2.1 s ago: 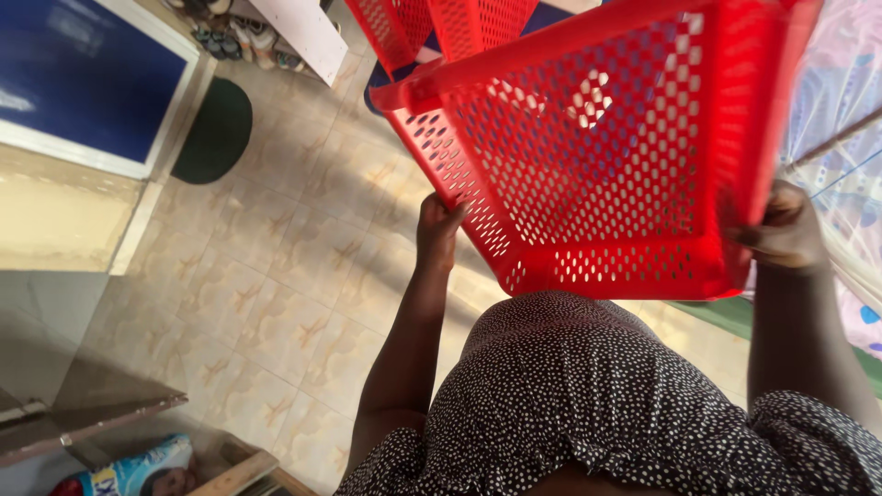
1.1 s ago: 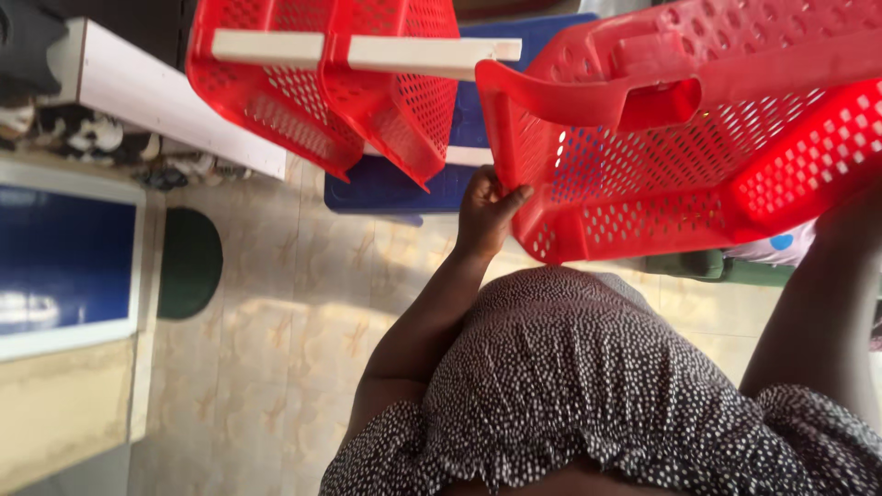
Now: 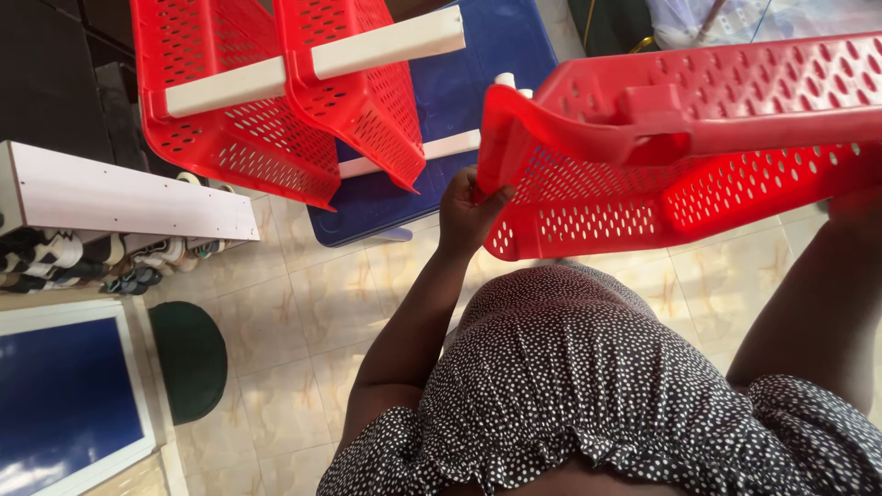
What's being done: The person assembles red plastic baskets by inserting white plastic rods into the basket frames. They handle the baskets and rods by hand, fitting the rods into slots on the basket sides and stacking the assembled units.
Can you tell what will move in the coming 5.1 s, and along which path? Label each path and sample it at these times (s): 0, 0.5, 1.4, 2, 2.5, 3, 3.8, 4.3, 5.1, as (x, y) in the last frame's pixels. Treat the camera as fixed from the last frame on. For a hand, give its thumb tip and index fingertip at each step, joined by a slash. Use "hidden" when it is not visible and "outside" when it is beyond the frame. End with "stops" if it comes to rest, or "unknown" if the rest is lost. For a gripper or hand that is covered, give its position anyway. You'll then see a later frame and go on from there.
red plastic basket: (675, 152) (671, 114) (644, 141) (622, 216) (673, 220) (634, 163) (567, 76) (567, 58) (549, 77)
left hand: (508, 192)/(494, 186) (529, 150)/(524, 139) (572, 220)/(558, 205) (649, 242)/(649, 238) (631, 143)/(641, 129) (618, 166)/(616, 91) (551, 101)/(542, 16) (559, 92)/(542, 11) (521, 159)/(516, 132)
right hand: (863, 137)/(858, 112) (858, 118)/(863, 105) (769, 196)/(790, 193) (669, 300)/(688, 277) (780, 351)/(785, 306) (663, 284)/(705, 214) (608, 186)/(609, 143) (575, 204)/(572, 148) (561, 189)/(565, 140)

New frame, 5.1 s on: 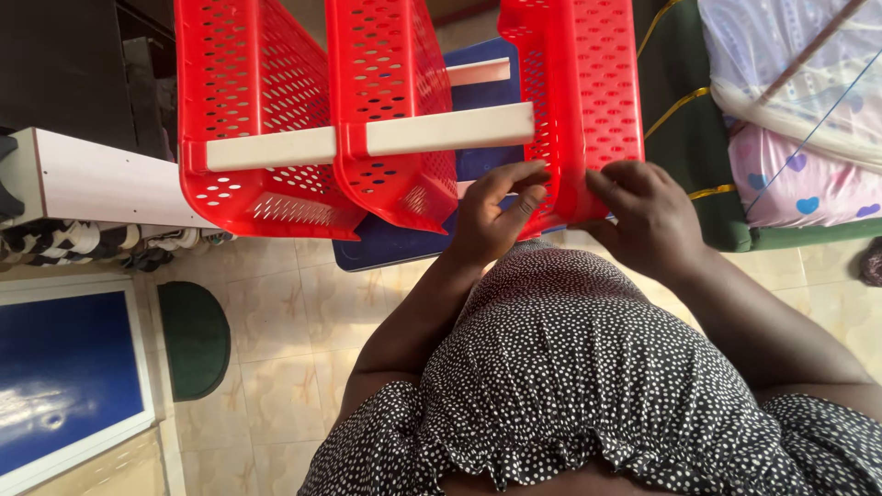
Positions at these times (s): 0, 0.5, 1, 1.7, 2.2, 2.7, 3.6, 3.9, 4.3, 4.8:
red plastic basket: (579, 110) (586, 133) (575, 130) (569, 145) (563, 145) (558, 150) (562, 141) (560, 145) (562, 141) (580, 148)
red basket rack with white rods: (320, 121) (320, 121) (304, 179) (305, 178) (293, 185) (291, 190) (293, 199) (288, 212) (273, 234) (273, 234)
left hand: (541, 193)/(539, 163) (516, 190)/(504, 145) (511, 193)/(508, 151) (500, 212)/(500, 169) (493, 210)/(496, 170) (493, 211)/(501, 174) (487, 205)/(508, 172) (502, 210)/(508, 172) (516, 249)/(497, 232) (530, 254)/(527, 221)
right hand: (581, 226)/(590, 178) (565, 212)/(576, 160) (557, 200)/(564, 145) (544, 216)/(546, 161) (541, 223)/(545, 173) (542, 221)/(546, 170) (541, 215)/(539, 168) (536, 221)/(542, 167) (543, 221)/(558, 174) (586, 234)/(612, 185)

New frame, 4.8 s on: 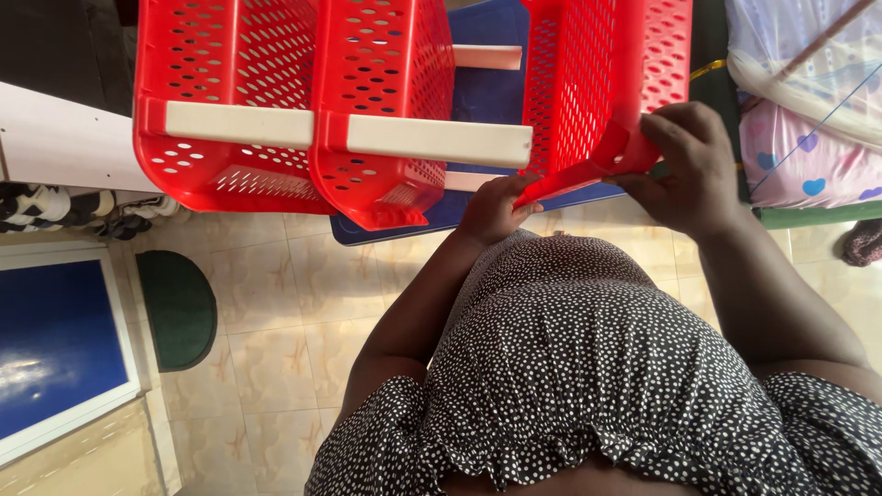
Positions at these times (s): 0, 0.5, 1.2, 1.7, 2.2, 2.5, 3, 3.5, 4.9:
red plastic basket: (606, 90) (621, 77) (632, 65) (601, 72) (582, 90) (577, 89) (561, 90) (556, 92) (583, 107)
red basket rack with white rods: (296, 113) (296, 113) (296, 113) (296, 113) (296, 113) (296, 113) (271, 108) (267, 103) (236, 122)
left hand: (542, 209)/(540, 174) (582, 150)/(577, 146) (648, 74)/(635, 25) (612, 166)/(604, 76) (573, 180)/(568, 97) (547, 191)/(572, 136) (462, 122)/(472, 100) (451, 117)/(468, 97) (409, 122)/(424, 98)
right hand: (609, 178)/(643, 121) (736, 93)/(785, 51) (620, 173)/(626, 170) (598, 203)/(598, 188) (607, 170)/(639, 91) (565, 157)/(576, 89) (560, 140)/(559, 84) (556, 158)/(549, 99) (595, 152)/(584, 92)

